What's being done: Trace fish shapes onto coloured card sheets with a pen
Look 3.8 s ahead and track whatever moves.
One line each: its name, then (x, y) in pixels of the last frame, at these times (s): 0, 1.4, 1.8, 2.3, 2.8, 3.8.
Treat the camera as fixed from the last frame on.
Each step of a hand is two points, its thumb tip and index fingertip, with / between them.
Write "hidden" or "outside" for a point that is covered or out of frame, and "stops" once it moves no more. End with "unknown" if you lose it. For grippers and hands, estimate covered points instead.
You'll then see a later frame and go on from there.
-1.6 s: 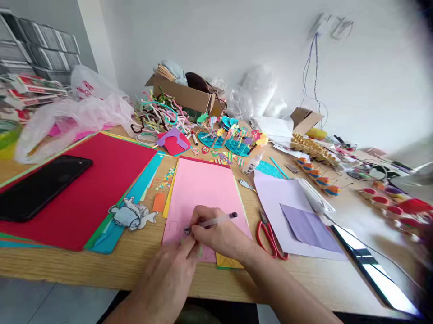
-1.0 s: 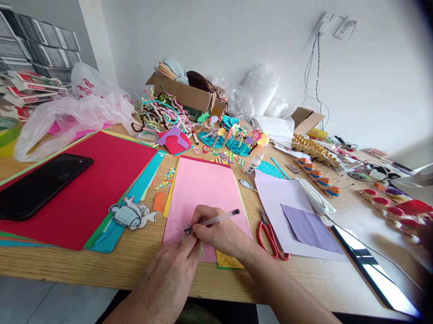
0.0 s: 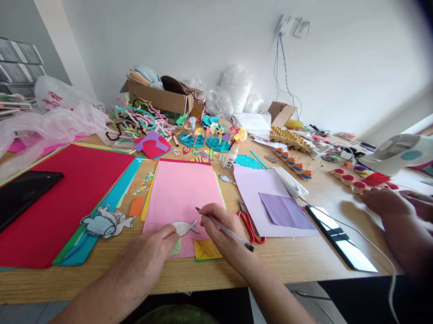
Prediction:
clear pen with black ends: (225, 229) (226, 240) (225, 238) (227, 239) (207, 245) (196, 245)
slender white paper fish template: (184, 228) (186, 230) (166, 202) (110, 192) (105, 193) (105, 193)
left hand: (156, 246)/(180, 244) (171, 230)/(184, 231) (154, 209)/(170, 202) (105, 185)/(117, 186) (162, 212)/(168, 220) (162, 217)/(173, 221)
right hand: (204, 218)/(197, 218) (213, 223)/(204, 219) (213, 223)/(204, 220) (213, 225)/(205, 222) (189, 234)/(184, 232) (183, 233)/(177, 233)

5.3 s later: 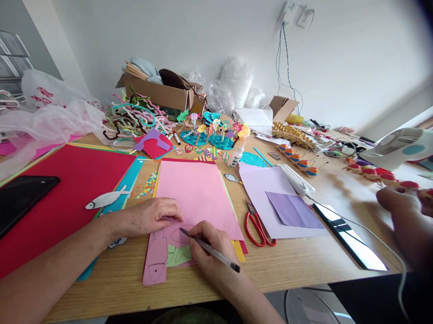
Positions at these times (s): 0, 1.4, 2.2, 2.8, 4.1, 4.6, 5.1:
right hand: (193, 239)/(188, 241) (197, 245)/(193, 247) (197, 243)/(192, 246) (197, 244)/(192, 246) (197, 246)/(194, 248) (193, 239)/(188, 239) (198, 247)/(194, 248)

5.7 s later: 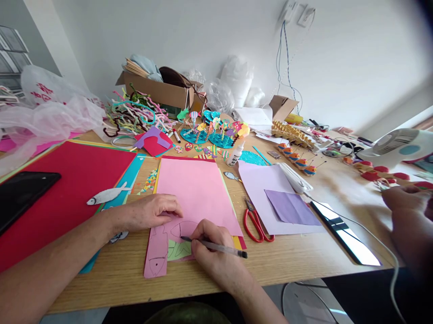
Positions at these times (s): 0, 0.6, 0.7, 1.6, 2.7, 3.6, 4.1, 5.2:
right hand: (199, 245)/(196, 247) (195, 240)/(189, 241) stops

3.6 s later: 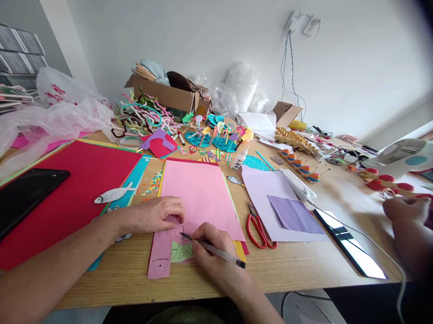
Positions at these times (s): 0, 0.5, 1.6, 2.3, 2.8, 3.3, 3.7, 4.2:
clear pen with black ends: (213, 249) (213, 249) (213, 249) (211, 249) (245, 261) (258, 285) (261, 279) (262, 282)
left hand: (172, 223)/(179, 228) (173, 223)/(179, 228) (173, 224)/(179, 227) (172, 223)/(179, 227) (174, 218)/(180, 227) (103, 211)/(129, 202) (80, 217)/(105, 209) (98, 227)/(124, 222)
right hand: (197, 241)/(193, 245) (198, 242)/(192, 245) (198, 243)/(191, 245) (197, 243)/(190, 244) (221, 240)/(217, 245) (232, 260)/(226, 267) stops

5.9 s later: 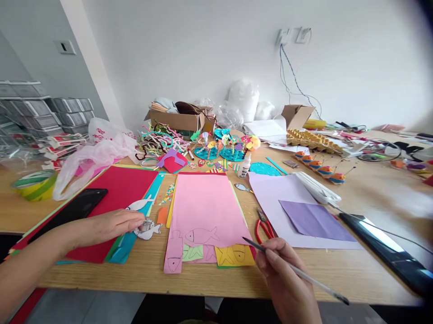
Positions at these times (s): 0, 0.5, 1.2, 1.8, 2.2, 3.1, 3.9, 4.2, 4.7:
clear pen with black ends: (294, 269) (289, 267) (285, 273) (278, 264) (278, 242) (249, 240) (264, 254) (256, 253) (251, 246)
small striped paper fish template: hidden hidden (157, 201) (236, 224) (236, 232) (231, 235) stops
right hand: (267, 248)/(265, 252) (262, 247)/(259, 252) (257, 244)/(247, 243) (245, 241)/(248, 234) (251, 232)/(252, 226) (247, 231)/(239, 224) (255, 239)/(249, 238) (251, 238)/(242, 236) (247, 235)/(237, 234)

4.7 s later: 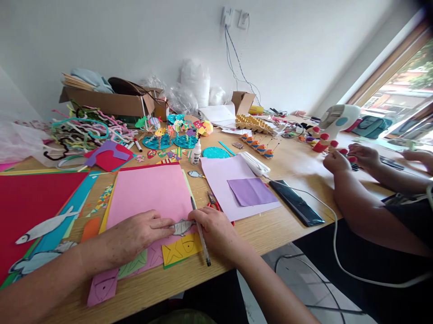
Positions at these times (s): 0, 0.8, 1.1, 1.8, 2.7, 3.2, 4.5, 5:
clear pen with black ends: (201, 231) (199, 229) (198, 230) (193, 243) (199, 241) (206, 224) (199, 219) (199, 218)
left hand: (150, 231)/(176, 234) (151, 229)/(178, 232) (151, 229)/(176, 232) (143, 219)/(168, 223) (170, 227)/(182, 234) (166, 228)/(177, 234) (167, 235)/(180, 238) (167, 236)/(180, 239)
right hand: (197, 222)/(188, 224) (196, 219)/(187, 220) (196, 219)/(187, 220) (184, 232)/(182, 235) (186, 230)/(182, 235) (190, 214)/(180, 212) (186, 222)/(184, 224) (186, 220)/(184, 223)

